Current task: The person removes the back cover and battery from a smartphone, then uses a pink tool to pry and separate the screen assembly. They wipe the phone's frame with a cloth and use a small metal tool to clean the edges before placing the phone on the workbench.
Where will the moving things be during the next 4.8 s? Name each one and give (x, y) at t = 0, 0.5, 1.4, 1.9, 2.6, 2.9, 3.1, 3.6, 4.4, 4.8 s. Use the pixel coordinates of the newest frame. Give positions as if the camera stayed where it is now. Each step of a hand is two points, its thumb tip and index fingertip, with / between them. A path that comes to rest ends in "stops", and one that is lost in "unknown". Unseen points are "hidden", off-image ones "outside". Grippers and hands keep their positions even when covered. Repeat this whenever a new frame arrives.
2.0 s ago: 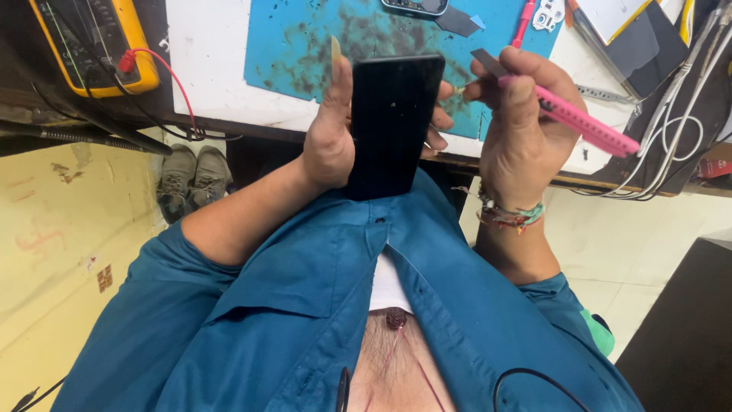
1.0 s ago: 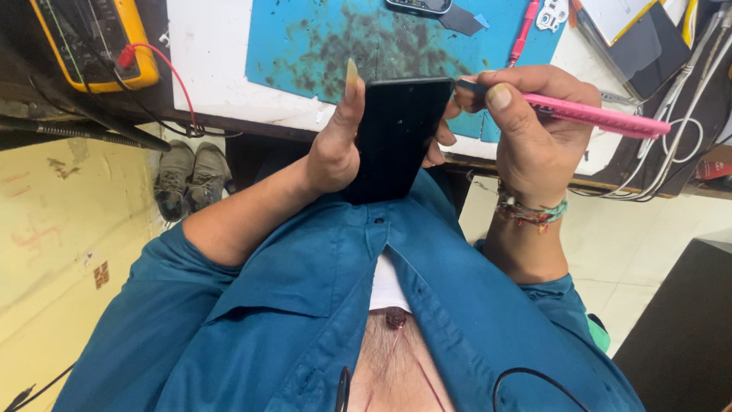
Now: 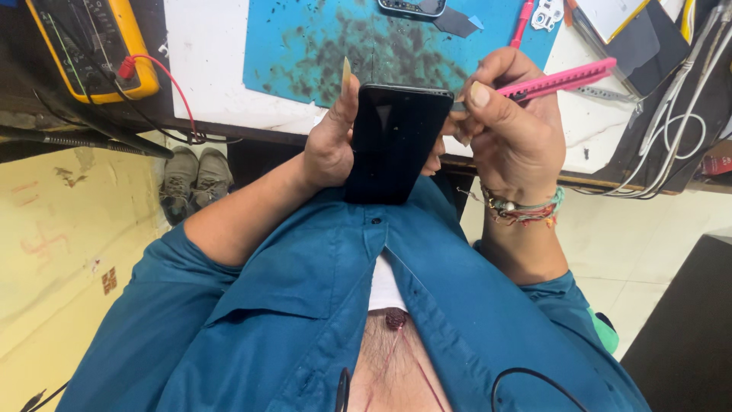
smartphone frame: (396, 142) (397, 141) (374, 131) (363, 130) (384, 137) (369, 129) (345, 111) (322, 80) (358, 105) (363, 104)
black phone screen with yellow backing: (396, 145) (397, 143) (374, 134) (363, 134) (386, 155) (395, 177) (421, 215) (449, 213) (482, 173) (466, 114)
pink utility knife: (538, 86) (529, 78) (465, 122) (471, 155) (462, 157) (508, 158) (581, 226) (626, 289) (647, 189) (619, 105)
left hand: (342, 78)/(438, 110) (340, 74)/(435, 103) (317, 62)/(412, 97) (296, 71)/(397, 100) (339, 102)/(414, 101) (322, 64)/(406, 93) (273, 35)/(372, 63) (221, 24)/(315, 26) (272, 32)/(385, 48) (302, 44)/(391, 43)
right hand: (482, 92)/(483, 89) (481, 85)/(484, 87) (421, 144)/(430, 142) (406, 170)/(422, 159) (404, 134)/(432, 100) (432, 166)/(445, 153) (490, 222)/(496, 204) (541, 253)/(540, 230) (588, 174)/(583, 151) (582, 83)/(554, 98)

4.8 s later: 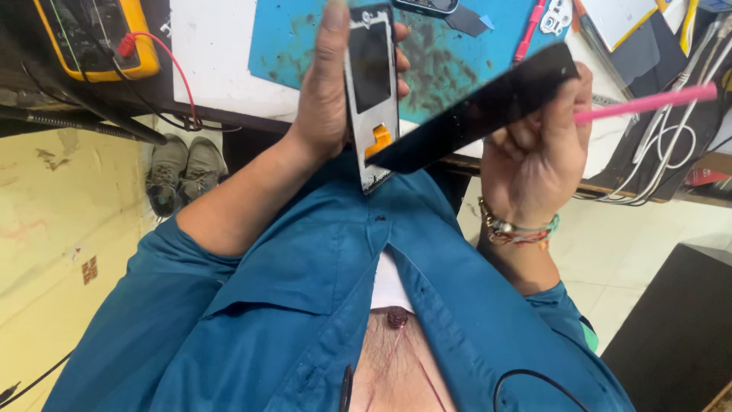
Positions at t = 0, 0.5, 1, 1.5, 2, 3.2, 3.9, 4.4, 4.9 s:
smartphone frame: (373, 96) (372, 60) (388, 55) (401, 57) (402, 57) (342, 57) (360, 71) (389, 73) (432, 90)
black phone screen with yellow backing: (475, 111) (509, 88) (485, 49) (500, 51) (502, 55) (512, 53) hidden hidden hidden
pink utility knife: (629, 108) (642, 108) (612, 51) (464, 131) (459, 123) (477, 85) (464, 80) (455, 77) (595, 37)
left hand: (317, 29)/(403, 36) (314, 3)/(356, 8) outside outside (359, 16)/(369, 5) outside (305, 12)/(364, 8) (353, 43)/(383, 2) (387, 65)/(371, 36)
right hand: (594, 85)/(565, 99) (605, 78)/(600, 58) (590, 55)/(603, 25) (446, 110)/(461, 103) (443, 105)/(460, 99) (484, 94)/(496, 39) (639, 4)/outside (429, 88)/(428, 77) (586, 26)/(561, 21)

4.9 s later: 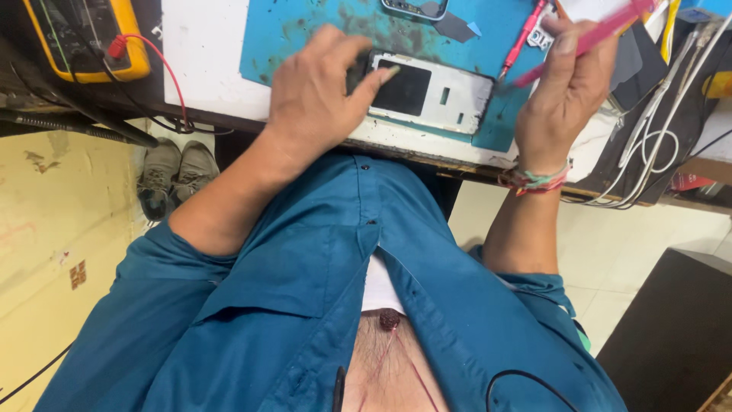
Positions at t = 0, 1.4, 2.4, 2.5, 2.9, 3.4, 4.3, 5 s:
smartphone frame: (426, 93) (386, 89) (383, 94) (382, 92) (382, 93) (381, 91) (427, 76) (433, 75)
pink utility knife: (581, 44) hidden (478, 113) (473, 118) (474, 111) (479, 112) (478, 117) (477, 119)
left hand: (381, 69)/(366, 40) (378, 126)/(358, 54) (379, 125)/(357, 69) (378, 125)/(358, 70) (379, 125)/(357, 69) (380, 125)/(358, 68) (374, 123)/(364, 66) (375, 123)/(372, 71)
right hand: (573, 33)/(549, 29) (400, 69)/(391, 57) (393, 74)/(389, 69) (404, 69)/(397, 61) (400, 73)/(392, 67) (394, 87)/(389, 82) (382, 104)/(380, 100) (383, 110)/(378, 102)

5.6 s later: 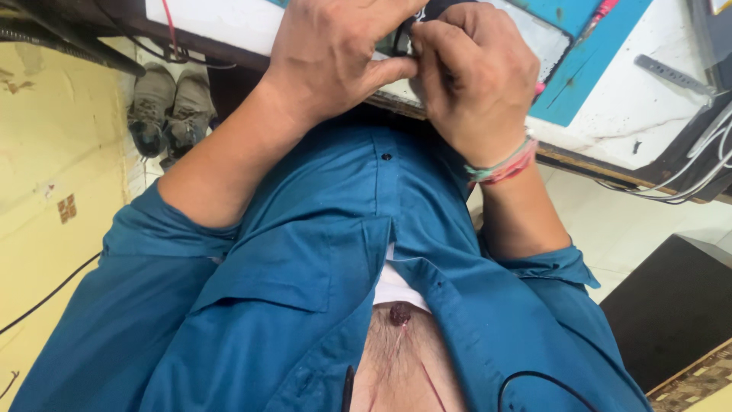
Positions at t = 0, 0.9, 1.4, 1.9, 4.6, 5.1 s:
smartphone frame: (503, 17) (514, 35) (471, 50) (480, 34) (471, 61) (484, 32)
pink utility knife: (539, 87) (538, 78) (561, 95) (580, 110) (597, 88) (558, 130)
left hand: (407, 72)/(415, 3) (406, 78)/(415, 7) (412, 84)/outside (428, 110)/outside (425, 132)/(450, 23) (425, 132)/(451, 22)
right hand: (424, 50)/(419, 41) (422, 59)/(413, 54) (507, 47)/(503, 38) (557, 73)/(558, 82) (519, 2)/(521, 10) (470, 62)/(463, 54)

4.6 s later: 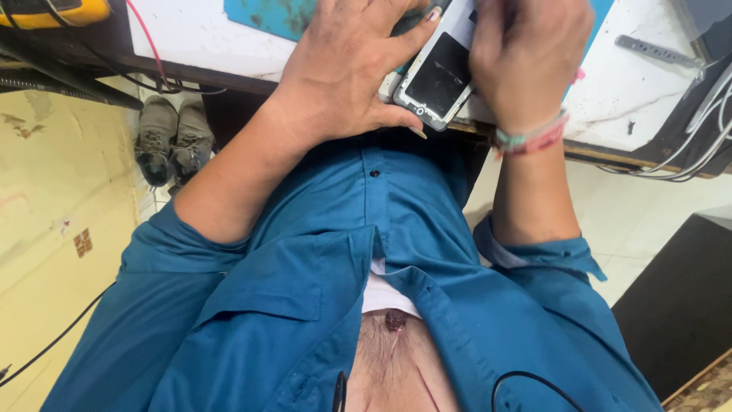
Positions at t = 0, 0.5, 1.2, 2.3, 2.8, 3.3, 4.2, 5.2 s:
smartphone frame: (448, 59) (458, 30) (473, 33) (468, 50) (463, 53) (477, 39) (484, 48) (525, 49)
pink utility knife: (579, 74) (539, 120) (525, 138) (598, 72) (566, 100) (530, 132) (539, 101) hidden
left hand: (412, 132)/(424, 24) (411, 132)/(424, 23) (403, 108)/(423, 30) (421, 125)/(428, 24) (421, 119)/(430, 25) (409, 110)/(428, 25) (416, 85)/(398, 64) (400, 98)/(402, 65)
right hand: outside/(493, 4) (446, 61)/(438, 53) (424, 79)/(422, 72) outside/(542, 2) unknown

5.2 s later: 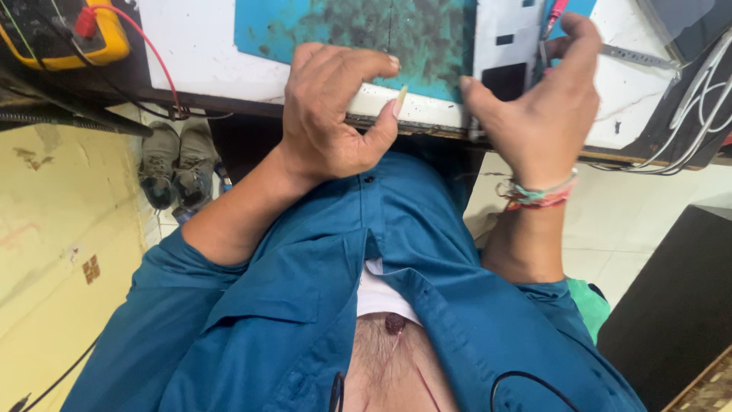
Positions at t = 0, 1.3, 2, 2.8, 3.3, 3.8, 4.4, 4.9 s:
smartphone frame: (503, 51) (404, 47) (395, 51) (397, 52) (449, 36) (397, 52) stops
pink utility knife: hidden (439, 26) (505, 79) (513, 66) (506, 86) (508, 82) (513, 80) (514, 62)
left hand: (390, 103)/(388, 72) (382, 99)/(366, 20) (383, 95)/(373, 28) stops
right hand: (467, 86)/(561, 18) (416, 20)/(416, 10) (409, 15)/(404, 5) (398, 36)/(397, 34) (400, 51)/(395, 49) (397, 58)/(394, 52) (419, 19)/(415, 11) (424, 31)/(400, 10)

